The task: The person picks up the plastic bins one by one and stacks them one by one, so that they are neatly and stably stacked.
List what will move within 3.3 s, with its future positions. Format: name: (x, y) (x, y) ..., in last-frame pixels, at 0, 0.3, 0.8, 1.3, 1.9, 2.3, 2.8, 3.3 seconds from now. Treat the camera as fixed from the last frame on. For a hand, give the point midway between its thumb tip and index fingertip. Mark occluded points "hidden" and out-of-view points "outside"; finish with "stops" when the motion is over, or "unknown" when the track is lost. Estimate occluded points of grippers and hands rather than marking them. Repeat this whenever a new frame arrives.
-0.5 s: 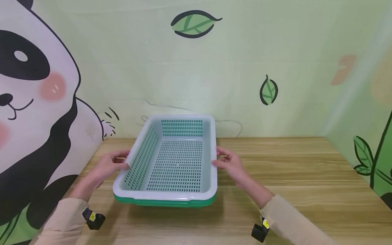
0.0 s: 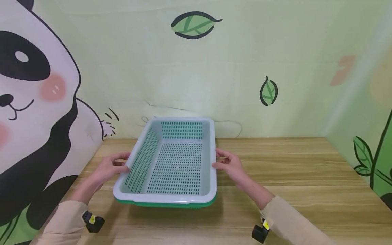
white perforated plastic bin: (171, 161) (171, 161) (172, 161) (181, 162) (192, 162) (200, 162) (208, 162) hidden
green plastic bin: (165, 205) (165, 205) (166, 205) (176, 205) (190, 205) (199, 205) (208, 206) hidden
left hand: (134, 158) (134, 158) (134, 158) (142, 159) (153, 160) (160, 160) (167, 160) unknown
right hand: (211, 154) (209, 154) (209, 154) (217, 154) (229, 154) (236, 154) (244, 154) unknown

